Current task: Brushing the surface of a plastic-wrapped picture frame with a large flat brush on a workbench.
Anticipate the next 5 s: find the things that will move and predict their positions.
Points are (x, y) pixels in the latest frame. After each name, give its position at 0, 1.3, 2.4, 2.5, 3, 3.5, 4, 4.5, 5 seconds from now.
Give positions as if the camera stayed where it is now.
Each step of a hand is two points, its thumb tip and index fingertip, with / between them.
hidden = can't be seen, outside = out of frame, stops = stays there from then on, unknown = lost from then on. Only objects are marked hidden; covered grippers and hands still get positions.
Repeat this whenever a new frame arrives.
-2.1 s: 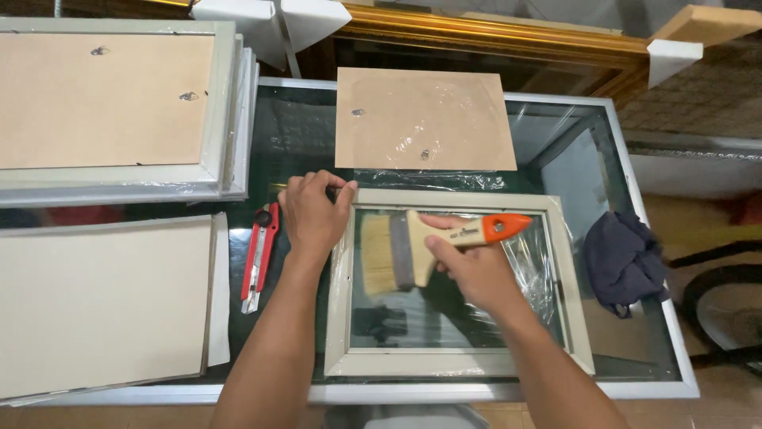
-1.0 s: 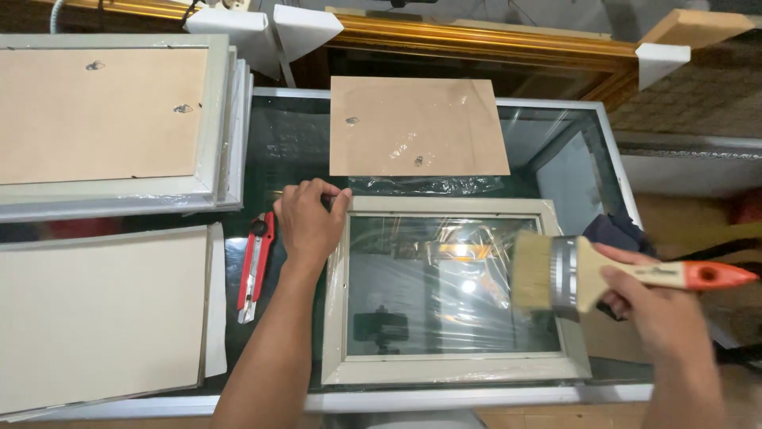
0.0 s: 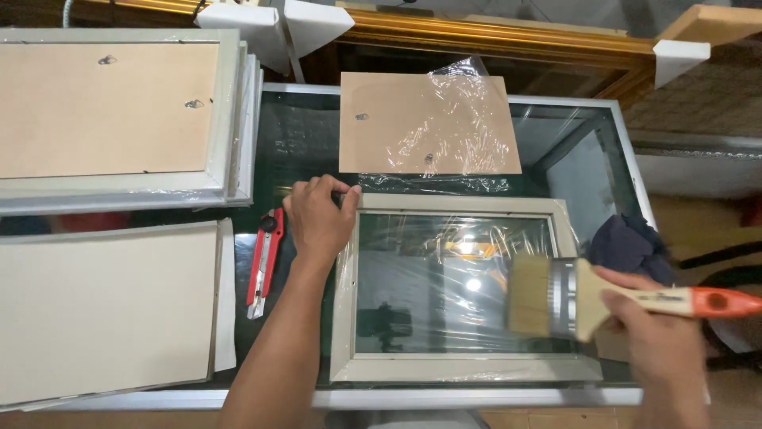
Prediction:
wide flat brush with orange-tipped handle: (614, 299) (516, 286) (631, 273) (562, 258) (589, 259) (435, 236) (619, 267) (508, 274) (447, 310)
right hand: (613, 298)/(606, 276) (510, 288)/(503, 260) (624, 269)/(624, 249) (550, 254)/(551, 234) (588, 259)/(581, 238) (426, 239)/(420, 214) (618, 265)/(608, 249) (500, 277)/(495, 250) (444, 313)/(430, 288)

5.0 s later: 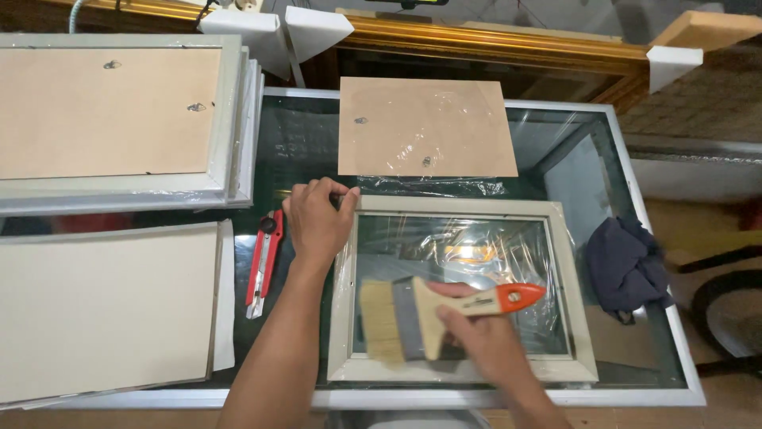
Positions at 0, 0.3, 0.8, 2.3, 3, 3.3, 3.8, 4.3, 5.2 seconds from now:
wide flat brush with orange-tipped handle: (446, 311) (547, 315) (444, 272) (444, 248) (482, 216) (465, 373) (522, 183) (522, 294) (619, 237)
right hand: (444, 314)/(430, 289) (543, 314)/(536, 288) (436, 276)/(434, 247) (439, 268)/(429, 245) (487, 233)/(478, 210) (493, 382)/(450, 373) (529, 203)/(519, 178) (541, 304)/(516, 288) (622, 252)/(595, 220)

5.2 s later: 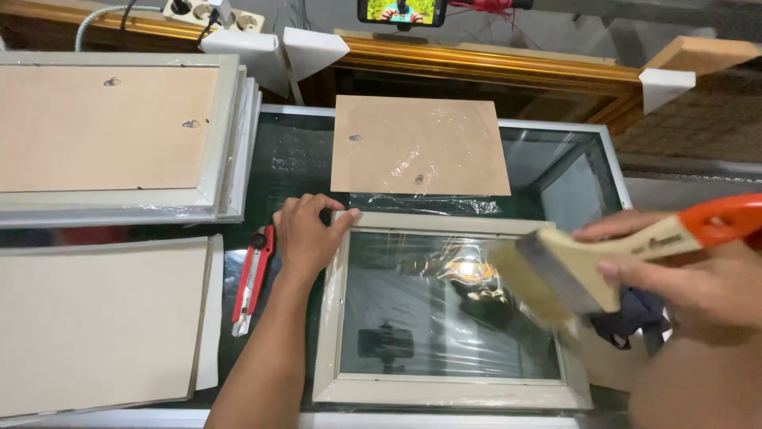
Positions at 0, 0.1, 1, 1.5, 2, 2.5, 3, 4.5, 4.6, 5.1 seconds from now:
wide flat brush with orange-tipped handle: (605, 257) (605, 240) (510, 247) (369, 300) (623, 358) (407, 351) (510, 352) (505, 259) (497, 315) (453, 276)
left hand: (355, 215)/(339, 216) (341, 208)/(337, 211) stops
right hand: (608, 273)/(582, 240) (596, 245)/(586, 227) (493, 248)/(497, 231) (359, 307)/(365, 300) (620, 368)/(612, 353) (408, 363)/(395, 341) (500, 363)/(490, 338) (520, 277)/(504, 256) (530, 336)/(489, 315) (462, 300)/(448, 276)

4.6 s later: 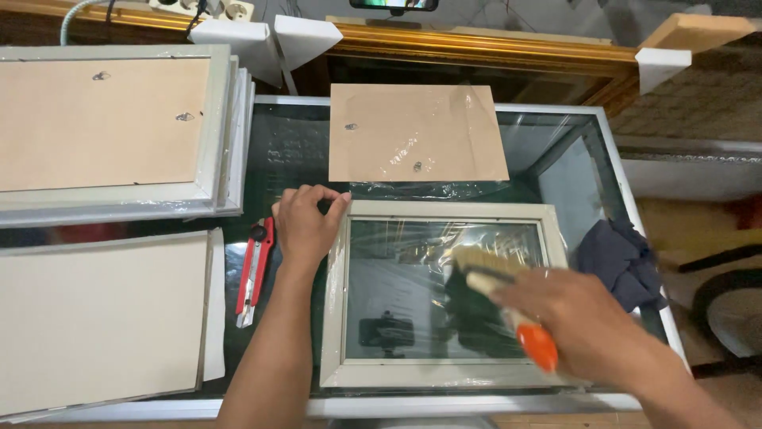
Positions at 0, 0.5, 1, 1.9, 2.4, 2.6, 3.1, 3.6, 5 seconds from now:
wide flat brush with orange-tipped handle: (500, 293) (457, 256) (426, 250) (400, 424) (423, 209) (523, 208) (586, 212) (635, 407) (376, 254)
left hand: (345, 197)/(337, 205) (347, 196)/(339, 205) (345, 199)/(339, 202) (318, 187)/(314, 175) (344, 191)/(339, 181) (354, 200)/(345, 191) (353, 200)/(343, 200) (351, 200)/(340, 202) (307, 180)/(324, 175)
right hand: (532, 312)/(492, 293) (466, 279)/(452, 256) (436, 278)/(418, 253) outside (422, 207)/(421, 196) (521, 209)/(521, 196) (602, 240)/(592, 216) (675, 423)/(646, 397) (380, 250)/(370, 243)

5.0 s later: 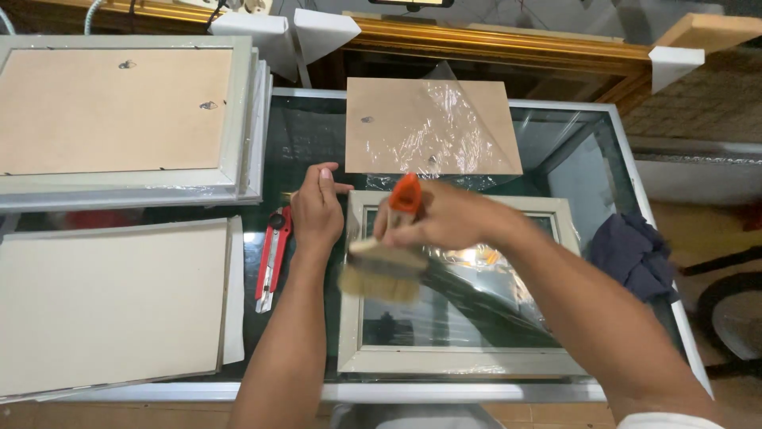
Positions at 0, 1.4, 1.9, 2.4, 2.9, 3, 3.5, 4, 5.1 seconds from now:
wide flat brush with orange-tipped handle: (391, 244) (429, 226) (606, 255) (471, 267) (557, 279) (483, 269) (579, 310) (379, 280) (512, 232)
left hand: (322, 172)/(338, 168) (362, 187)/(357, 187) stops
right hand: (396, 241)/(385, 234) (429, 216)/(427, 215) (613, 233)/(626, 284) (476, 261)/(473, 257) (547, 282)/(554, 264) (484, 281)/(490, 262) (568, 320)/(558, 282) (378, 299)/(368, 275) (495, 239)/(492, 218)

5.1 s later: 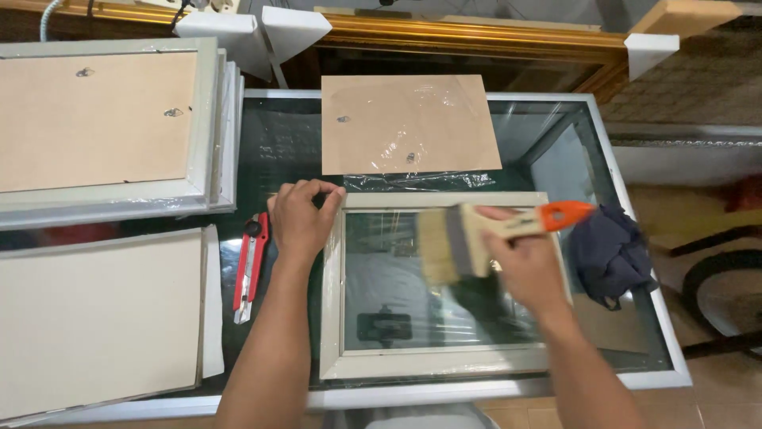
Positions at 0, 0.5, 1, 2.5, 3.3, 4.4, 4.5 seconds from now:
wide flat brush with orange-tipped handle: (495, 232) (398, 229) (573, 213) (608, 348) (562, 286) (570, 231) (487, 227)
right hand: (479, 240)/(476, 219) (393, 234)/(390, 213) (573, 218)/(573, 227) (595, 358)/(592, 328) (552, 291)/(547, 266) (543, 227)/(555, 201) (463, 233)/(472, 206)

